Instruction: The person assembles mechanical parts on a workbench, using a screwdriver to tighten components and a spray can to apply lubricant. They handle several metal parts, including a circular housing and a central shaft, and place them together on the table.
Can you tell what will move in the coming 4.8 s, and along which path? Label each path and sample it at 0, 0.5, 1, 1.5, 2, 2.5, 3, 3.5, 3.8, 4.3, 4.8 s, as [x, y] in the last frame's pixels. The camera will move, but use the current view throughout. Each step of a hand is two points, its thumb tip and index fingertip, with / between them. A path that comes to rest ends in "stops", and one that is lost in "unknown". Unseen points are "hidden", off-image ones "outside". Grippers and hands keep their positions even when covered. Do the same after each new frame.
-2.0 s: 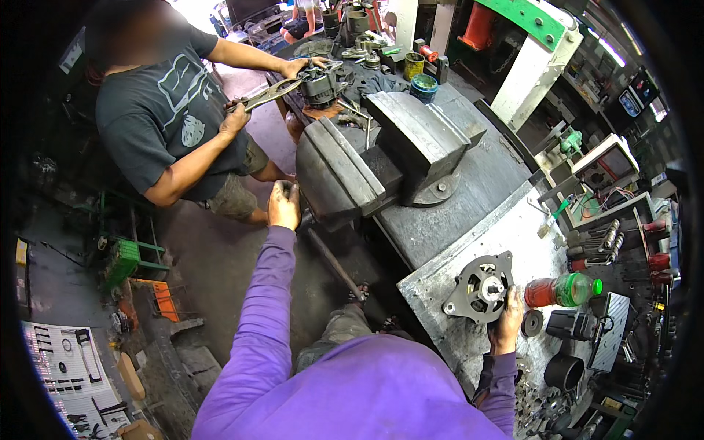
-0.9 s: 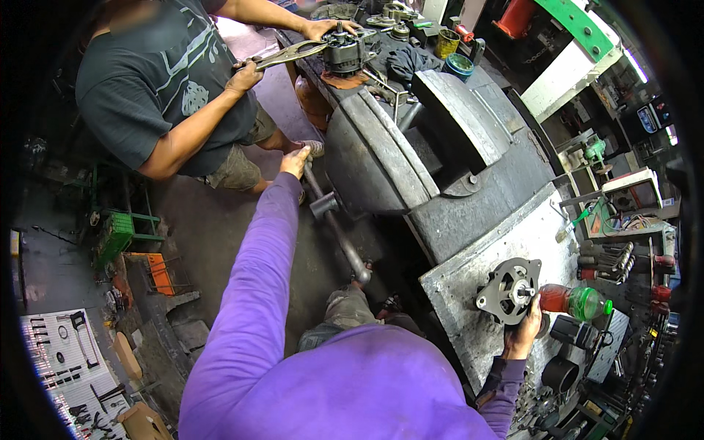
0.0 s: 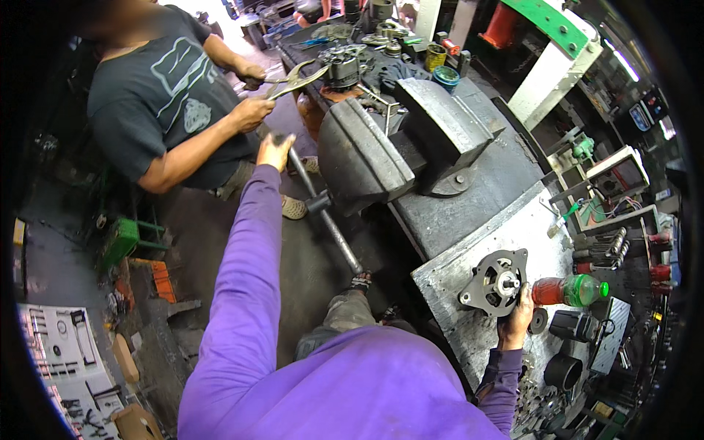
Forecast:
steel vise handle: [318, 203] [314, 209] [314, 206] [319, 224] [316, 215] [318, 210] stops
circular alternator housing: [495, 283] [485, 282] [489, 281] [497, 292] [487, 283] [487, 280] [493, 286] [490, 290] [489, 283] [467, 172] [424, 150]
rotor with central shaft: [507, 284] [493, 285] [500, 285] [506, 298] [495, 287] [496, 283] [502, 290] [497, 295] [494, 285] [478, 169] [434, 143]
left hand: [293, 137]/[283, 139] [338, 260]/[356, 271] [288, 135]/[275, 145] [331, 224]/[333, 230] [345, 273]/[366, 283] [318, 232]/[345, 249] [326, 251]/[333, 261] [475, 264]/[467, 265] [484, 251]/[485, 260] [436, 141]/[454, 137] [407, 117]/[428, 116]
right hand: [527, 285]/[517, 275] [516, 288]/[507, 281] [521, 286]/[512, 276] [526, 301]/[519, 289] [517, 290]/[510, 284] [520, 286]/[508, 276] [522, 291]/[515, 281] [517, 300]/[512, 291] [515, 291]/[512, 285] [516, 173]/[497, 165] [465, 159]/[454, 153]

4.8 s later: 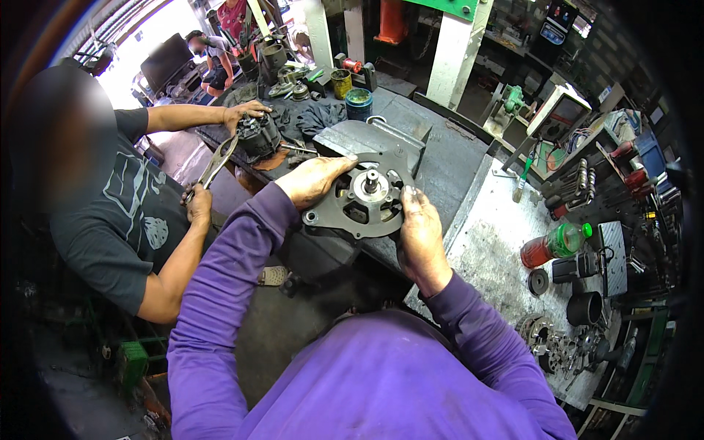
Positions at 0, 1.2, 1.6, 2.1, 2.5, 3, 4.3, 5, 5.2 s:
circular alternator housing: [364, 196] [359, 206] [357, 202] [363, 201] [360, 200] [367, 194] [469, 276] stops
rotor with central shaft: [371, 185] [363, 200] [353, 201] [353, 208] [348, 204] [355, 208] [495, 304] [509, 298] [509, 298]
left hand: [335, 172]/[354, 159] [337, 185]/[352, 176] [347, 209]/[335, 161] [376, 244]/[342, 168] [372, 240]/[335, 168] [375, 240]/[339, 167] [450, 302]/[463, 253] [404, 310]/[411, 282] [400, 303]/[404, 276]
right hand: [405, 189]/[393, 184] [383, 249]/[389, 214] [357, 230]/[354, 209] [349, 241]/[346, 213] [347, 242]/[342, 215] [352, 242]/[345, 220] [480, 317]/[483, 313] [522, 279]/[531, 278] [509, 283]/[514, 283]

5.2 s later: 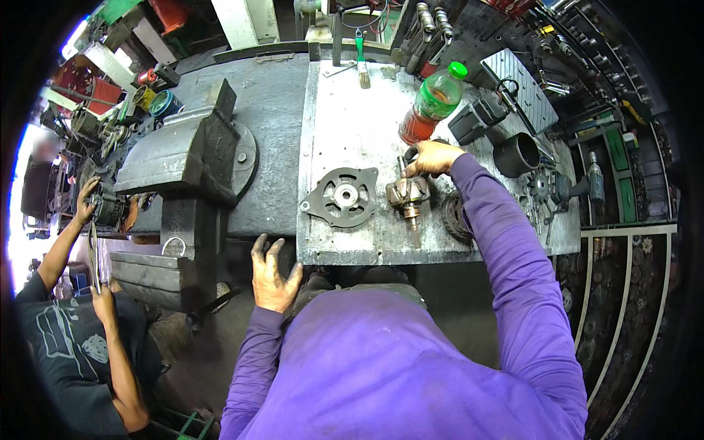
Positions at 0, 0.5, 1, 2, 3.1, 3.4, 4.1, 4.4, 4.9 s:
rotor with central shaft: [408, 194] [408, 194] [407, 200] [393, 202] [399, 198] [399, 198] [399, 197] [451, 176] [477, 172]
left hand: [298, 265]/[281, 240] [379, 242]/[364, 216] [408, 221]/[391, 179] [393, 221]/[386, 177] [344, 233]/[319, 201] [340, 224]/[332, 198] [347, 228]/[332, 167] [348, 229]/[329, 168] [344, 230]/[323, 164]
right hand: [405, 174]/[414, 170] [398, 169]/[399, 167] [420, 191]/[409, 173] [403, 194]/[394, 180] [526, 203]/[536, 196] [546, 199]/[547, 192] [402, 207]/[387, 190] [455, 194]/[445, 161] [478, 189]/[479, 155]

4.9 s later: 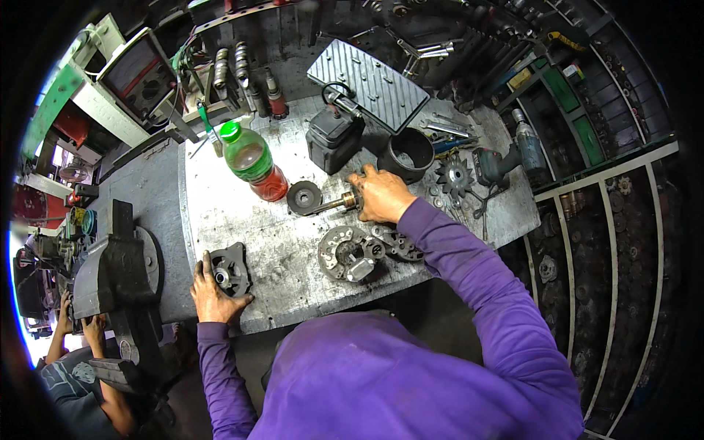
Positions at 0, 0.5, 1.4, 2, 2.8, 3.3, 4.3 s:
circular alternator housing: [225, 274] [223, 278] [198, 320] [257, 291] stops
black metal cylinder sleeve: [407, 155] [409, 156] [273, 277] [272, 280] stops
left hand: [246, 298]/[202, 251] [247, 299]/[193, 265] [197, 325]/[195, 302] [242, 294]/[230, 259] [239, 375]/[231, 379] [281, 376]/[280, 377] [288, 363]/[288, 369]
right hand: [363, 217]/[355, 178] [409, 181]/[416, 167] [294, 304]/[284, 297] [371, 305]/[376, 296] [430, 144]/[429, 131] [499, 199]/[495, 191] [421, 179]/[417, 174]

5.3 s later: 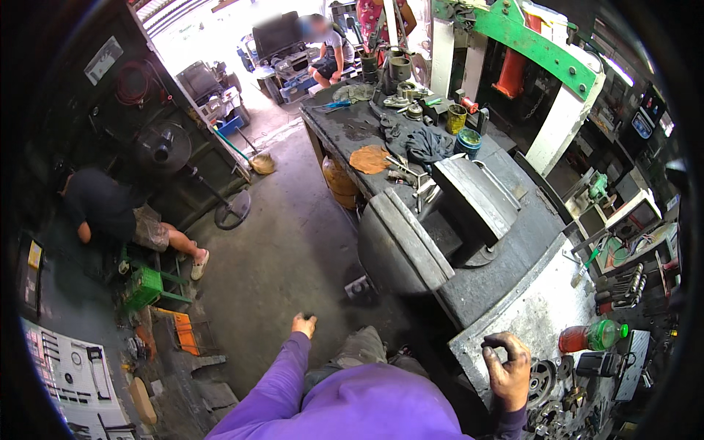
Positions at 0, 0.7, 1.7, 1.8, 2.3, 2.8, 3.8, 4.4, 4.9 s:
blue-handled screwdriver: [336, 104] [336, 104] [315, 158] [315, 194] [402, 411] outside [593, 426] [592, 410] [570, 379]
left hand: [315, 318]/[309, 316] [317, 120]/[315, 117] [312, 173]/[305, 168] [305, 206]/[302, 204] [382, 389]/[387, 385] [493, 403]/[514, 393] [503, 386]/[525, 368] [507, 398]/[525, 380] [509, 408]/[519, 401]
right hand: [486, 351]/[489, 343] [381, 401]/[385, 406] [342, 353]/[350, 360] [345, 360]/[352, 367] outside/[433, 418] outside [549, 416]/[546, 408] [560, 403]/[559, 401] [569, 406]/[561, 402]

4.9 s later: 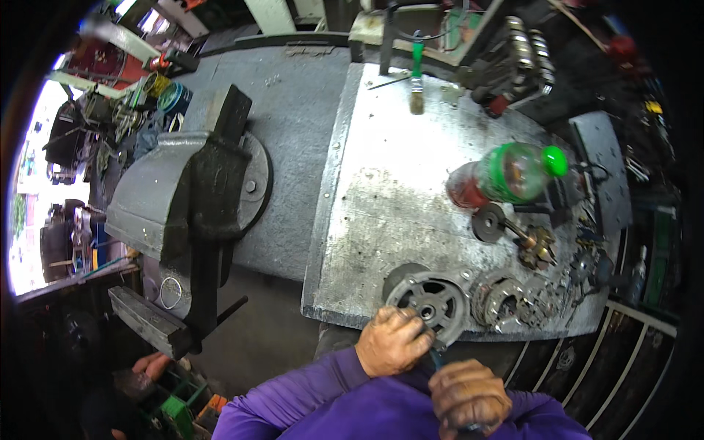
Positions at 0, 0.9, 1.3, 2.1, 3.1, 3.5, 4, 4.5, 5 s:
circular alternator housing: [430, 308] [393, 284] [399, 248] [389, 256] [392, 256] [385, 256] [379, 256] [398, 250] [406, 264]
blue-handled screwdriver: [439, 361] [411, 400] [407, 381] [410, 379] [415, 371] [425, 391] [421, 377] hidden hidden
left hand: [423, 346]/[430, 333] [373, 307]/[368, 290] [358, 295]/[353, 281] [349, 289]/[344, 269] [357, 291]/[355, 259] [353, 287]/[353, 256] [347, 284]/[349, 256] [364, 291]/[363, 261] [362, 298]/[352, 277]
right hand: [441, 428]/[435, 406] [394, 419]/[393, 388] [392, 415]/[372, 383] [389, 418]/[398, 364] [424, 409]/[387, 355] [429, 426]/[404, 366] [421, 415]/[393, 365] [399, 419]/[382, 380] [365, 394]/[387, 364]

